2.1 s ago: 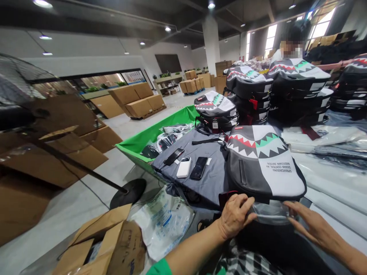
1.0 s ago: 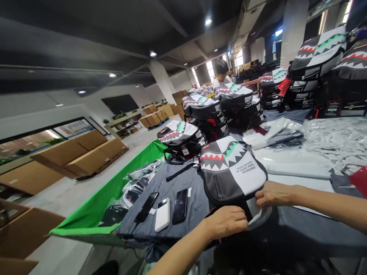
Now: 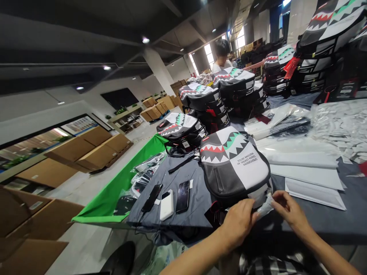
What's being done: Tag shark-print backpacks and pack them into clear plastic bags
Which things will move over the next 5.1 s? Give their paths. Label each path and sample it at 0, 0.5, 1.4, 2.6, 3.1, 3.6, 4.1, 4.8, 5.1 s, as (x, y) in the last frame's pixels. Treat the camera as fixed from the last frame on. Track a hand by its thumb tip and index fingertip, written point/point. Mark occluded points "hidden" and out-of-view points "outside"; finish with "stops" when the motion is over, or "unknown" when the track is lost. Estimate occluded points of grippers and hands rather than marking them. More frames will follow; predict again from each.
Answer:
translucent white handle wrap: (265, 208) (268, 196) (270, 199) (271, 200) (271, 200) (272, 197) (274, 197) (272, 199) (275, 192)
left hand: (256, 217)/(254, 213) (269, 211)/(262, 214) (272, 208)/(269, 202) (271, 215)/(265, 218) (272, 217)/(266, 217) (269, 210)/(273, 204) (270, 210)/(272, 201) (260, 212)/(260, 202) (282, 209)/(272, 201)
right hand: (274, 201)/(276, 202) (275, 191)/(274, 192) (268, 198)/(266, 199) (352, 215)/(356, 228) (273, 209)/(272, 214) (271, 210)/(269, 213) (276, 211)/(280, 221) (273, 210)/(267, 201) (280, 207)/(277, 209)

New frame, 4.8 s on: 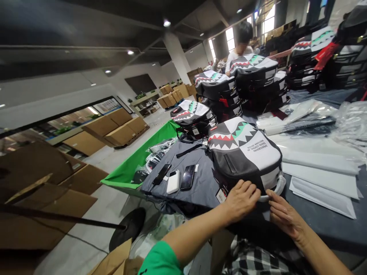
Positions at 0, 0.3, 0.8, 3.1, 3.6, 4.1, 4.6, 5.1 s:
shark-print backpack: (245, 157) (245, 154) (246, 156) (232, 163) stops
translucent white handle wrap: (274, 192) (279, 187) (280, 188) (222, 208) stops
red hang tag: hidden hidden hidden (271, 213) (271, 236) (267, 241) (265, 230) (264, 225)
small translucent tag sleeve: hidden hidden hidden hidden hidden (282, 222) (271, 224) (268, 222)
left hand: (260, 202)/(261, 192) (282, 202)/(274, 194) (275, 213)/(279, 200) (283, 241)/(286, 233) (260, 222)/(260, 213) (264, 225)/(268, 232) (261, 218)/(258, 218) (248, 209)/(246, 207)
right hand: (272, 201)/(269, 192) (280, 200)/(277, 202) (281, 189)/(279, 186) unknown

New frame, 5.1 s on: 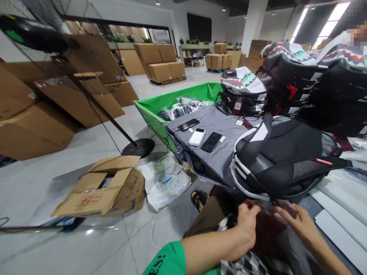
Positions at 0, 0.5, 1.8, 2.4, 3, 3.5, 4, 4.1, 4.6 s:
red hang tag: (270, 228) (270, 232) hidden (270, 232) (278, 245) (277, 244) (276, 244) (277, 250) (276, 241)
small translucent tag sleeve: (276, 229) (275, 224) (267, 215) (270, 225) (283, 239) (282, 241) (282, 242) (284, 247) (282, 238)
right hand: (276, 207)/(276, 211) (280, 204)/(279, 203) (268, 211)/(268, 207) (275, 206)/(274, 210) (329, 230)/(324, 231) outside outside outside (282, 206)/(279, 209)

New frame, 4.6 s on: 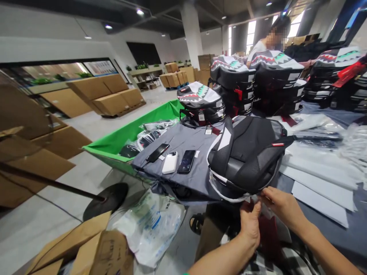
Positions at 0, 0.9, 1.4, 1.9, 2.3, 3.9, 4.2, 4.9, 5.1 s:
shark-print backpack: (248, 157) (248, 157) (248, 157) (248, 157) (248, 157) (249, 143) (252, 140) (254, 154) (261, 153)
red hang tag: (268, 233) (271, 238) (266, 235) (262, 238) (266, 242) hidden hidden hidden hidden
small translucent tag sleeve: (272, 227) (273, 231) (268, 225) (251, 215) (251, 214) hidden hidden hidden hidden
left hand: (261, 201)/(255, 195) (256, 196)/(254, 195) (255, 210)/(252, 205) (241, 198)/(244, 200) (240, 193)/(244, 201) unknown
right hand: (263, 195)/(262, 200) (261, 200)/(258, 200) (255, 197)/(262, 202) (254, 195)/(253, 200) (257, 202)/(251, 202) (221, 135)/(225, 141) (224, 128)/(218, 124) (285, 146)/(283, 148) (294, 129)/(298, 140)

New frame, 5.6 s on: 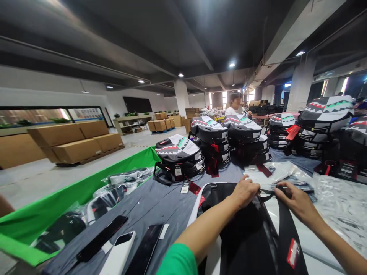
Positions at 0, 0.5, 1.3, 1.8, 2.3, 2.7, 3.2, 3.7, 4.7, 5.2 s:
shark-print backpack: (248, 233) (234, 234) (231, 265) (234, 248) (234, 237) (232, 232) (228, 245) (230, 249) (233, 254) (232, 245)
left hand: (260, 197)/(261, 200) (232, 263)/(232, 266) (214, 227)/(215, 211) (237, 215)/(229, 197) (235, 217)/(228, 199) (229, 201)/(222, 192) outside/(232, 272) (228, 250)/(226, 234) (241, 265)/(232, 227) (236, 248)/(233, 219)
right hand: (271, 190)/(274, 189) (239, 190)/(242, 186) (238, 218)/(235, 211) (232, 200)/(233, 198) (243, 196)/(237, 189) (232, 206)/(229, 200) (223, 217)/(223, 207) outside (233, 222)/(232, 208) (266, 207)/(270, 210)

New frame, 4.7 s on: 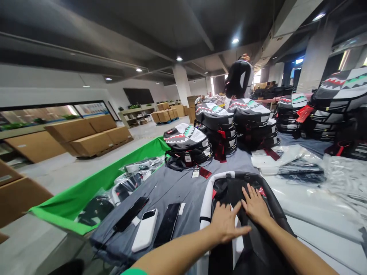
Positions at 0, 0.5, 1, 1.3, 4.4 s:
shark-print backpack: (244, 225) (243, 218) (242, 215) (243, 219) (247, 229)
large clear plastic bag: (304, 200) (304, 200) (295, 186) (294, 187) (243, 222)
left hand: (252, 233)/(242, 204) (246, 221)/(242, 197) (248, 220)/(243, 197) (248, 219)/(243, 198) (178, 256)/(185, 260)
right hand: (242, 200)/(241, 189) (274, 187)/(277, 190) (304, 165)/(305, 176) (277, 165)/(281, 170) unknown

